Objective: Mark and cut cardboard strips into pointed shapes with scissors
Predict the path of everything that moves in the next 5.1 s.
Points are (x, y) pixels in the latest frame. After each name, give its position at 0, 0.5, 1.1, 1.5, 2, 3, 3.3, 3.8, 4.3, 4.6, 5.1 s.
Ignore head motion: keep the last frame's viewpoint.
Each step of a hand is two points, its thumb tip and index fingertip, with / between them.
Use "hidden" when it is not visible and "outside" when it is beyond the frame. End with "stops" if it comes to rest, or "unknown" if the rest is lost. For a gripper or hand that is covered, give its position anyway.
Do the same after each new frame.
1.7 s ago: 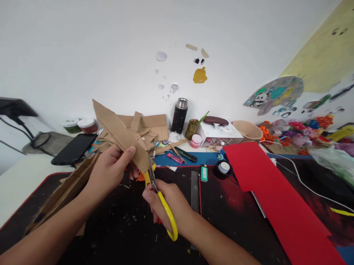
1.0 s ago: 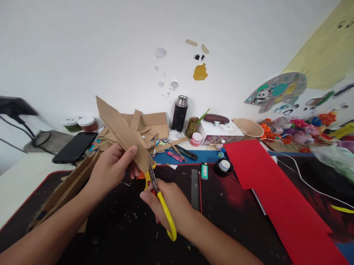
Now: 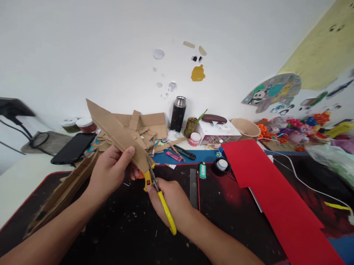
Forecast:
pointed cardboard strip: (121, 136) (121, 136) (119, 136) (120, 136) (122, 136) (123, 138) (123, 139) (123, 140) (124, 139) (125, 139) (132, 143)
left hand: (141, 146)/(136, 158) (141, 146)/(137, 159) (140, 145)/(136, 161) (141, 146)/(136, 160) (141, 145)/(136, 161) (143, 148)/(137, 161) (142, 149)/(138, 161) (143, 149)/(139, 164) (143, 149)/(138, 163) (145, 149)/(138, 162) (151, 154)/(143, 166)
right hand: (147, 188)/(147, 195) (142, 193)/(146, 196) (133, 201)/(145, 198) (130, 210)/(144, 195) (128, 215)/(142, 196) (139, 194)/(149, 197) (142, 192)/(149, 198) (147, 189)/(149, 196) (148, 187)/(146, 194) (143, 193)/(146, 197) (136, 202)/(147, 199)

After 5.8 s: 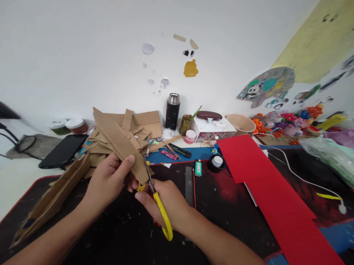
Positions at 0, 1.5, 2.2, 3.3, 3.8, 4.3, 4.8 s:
pointed cardboard strip: (121, 144) (122, 145) (117, 142) (125, 146) (98, 137) (101, 137) (111, 142)
scissors with yellow and red handles: (155, 195) (153, 199) (162, 184) (156, 191) (143, 210) stops
left hand: (140, 155)/(134, 168) (136, 155)/(133, 168) (137, 154)/(132, 164) (128, 143)/(125, 151) (99, 129)/(102, 137) (104, 132)/(105, 142) (114, 138)/(111, 150)
right hand: (135, 197)/(137, 196) (137, 194)/(134, 200) (145, 176)/(149, 188) (135, 187)/(142, 192) (123, 220)/(125, 211) (115, 229)/(125, 216) (116, 225)/(126, 212)

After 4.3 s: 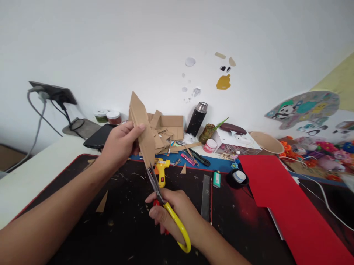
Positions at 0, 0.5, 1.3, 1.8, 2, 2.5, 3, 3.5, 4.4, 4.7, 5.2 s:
pointed cardboard strip: (143, 129) (149, 135) (149, 135) stops
left hand: (147, 125)/(143, 133) (153, 131)/(146, 142) (153, 131)/(149, 141) (154, 132)/(149, 141) (154, 132)/(148, 142) (155, 133)/(149, 142) (153, 132)/(147, 142) (153, 132)/(147, 143) (155, 134)/(148, 144) stops
right hand: (142, 213)/(145, 205) (143, 209)/(146, 203) (146, 207)/(147, 202) (145, 209)/(147, 202) (145, 208)/(147, 202) (144, 210)/(147, 203) (141, 213)/(147, 204) (141, 212)/(147, 204) (145, 208)/(152, 211) (149, 204)/(155, 210) (153, 201)/(159, 211)

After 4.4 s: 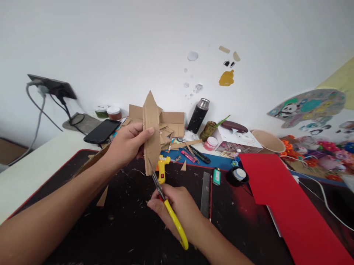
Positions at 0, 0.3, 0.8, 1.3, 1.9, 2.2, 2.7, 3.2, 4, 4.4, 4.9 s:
left hand: (156, 130)/(149, 140) (157, 130)/(149, 141) (158, 130)/(150, 141) (158, 130)/(152, 140) (159, 131)/(152, 142) (160, 130)/(155, 138) stops
right hand: (146, 203)/(153, 207) (149, 199)/(155, 206) (154, 197)/(159, 206) (150, 198)/(154, 206) (142, 209)/(151, 200) (145, 201)/(153, 202) (149, 198)/(158, 204) (154, 196)/(160, 205) (148, 202)/(156, 206) (138, 222)/(153, 205) (140, 221)/(152, 203)

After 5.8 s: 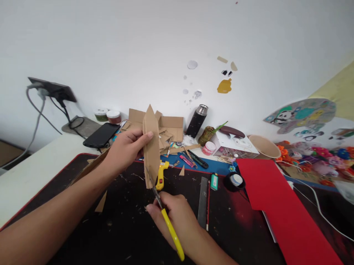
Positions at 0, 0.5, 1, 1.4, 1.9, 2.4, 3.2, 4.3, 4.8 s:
right hand: (146, 208)/(155, 216) (144, 209)/(152, 214) (133, 235)/(151, 215) (130, 259)/(149, 216) outside/(146, 215) (128, 246)/(146, 218) (137, 216)/(148, 215) (147, 209)/(154, 214) (150, 206)/(155, 214)

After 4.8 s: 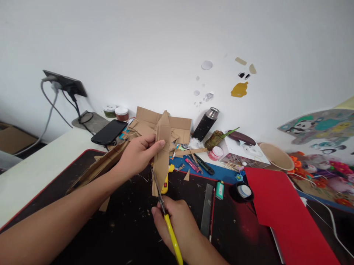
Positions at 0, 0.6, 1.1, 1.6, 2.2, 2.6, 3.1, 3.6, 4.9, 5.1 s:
pointed cardboard strip: (162, 152) (162, 152) (163, 153) (166, 157) (167, 161) (166, 158) (167, 158) (161, 150) (181, 152) (184, 151)
scissors with yellow and red handles: (166, 216) (166, 217) (166, 217) (167, 219) (167, 223) (167, 220) (162, 225) (183, 206) (195, 196) (195, 195)
left hand: (168, 143)/(164, 150) (166, 144)/(160, 152) (169, 144)/(164, 150) (171, 147)/(166, 155) (174, 151)/(167, 158) (173, 149)/(166, 157) (173, 148)/(164, 157) (166, 139)/(159, 148) (184, 182)/(180, 176) (182, 173)/(174, 175)
right hand: (153, 211)/(157, 219) (153, 211)/(156, 219) (156, 209)/(159, 219) (139, 237)/(153, 227) (144, 223)/(155, 227) (150, 215)/(157, 223) (149, 215)/(155, 227) (172, 192)/(168, 204) (185, 183)/(178, 191) (186, 183)/(178, 191)

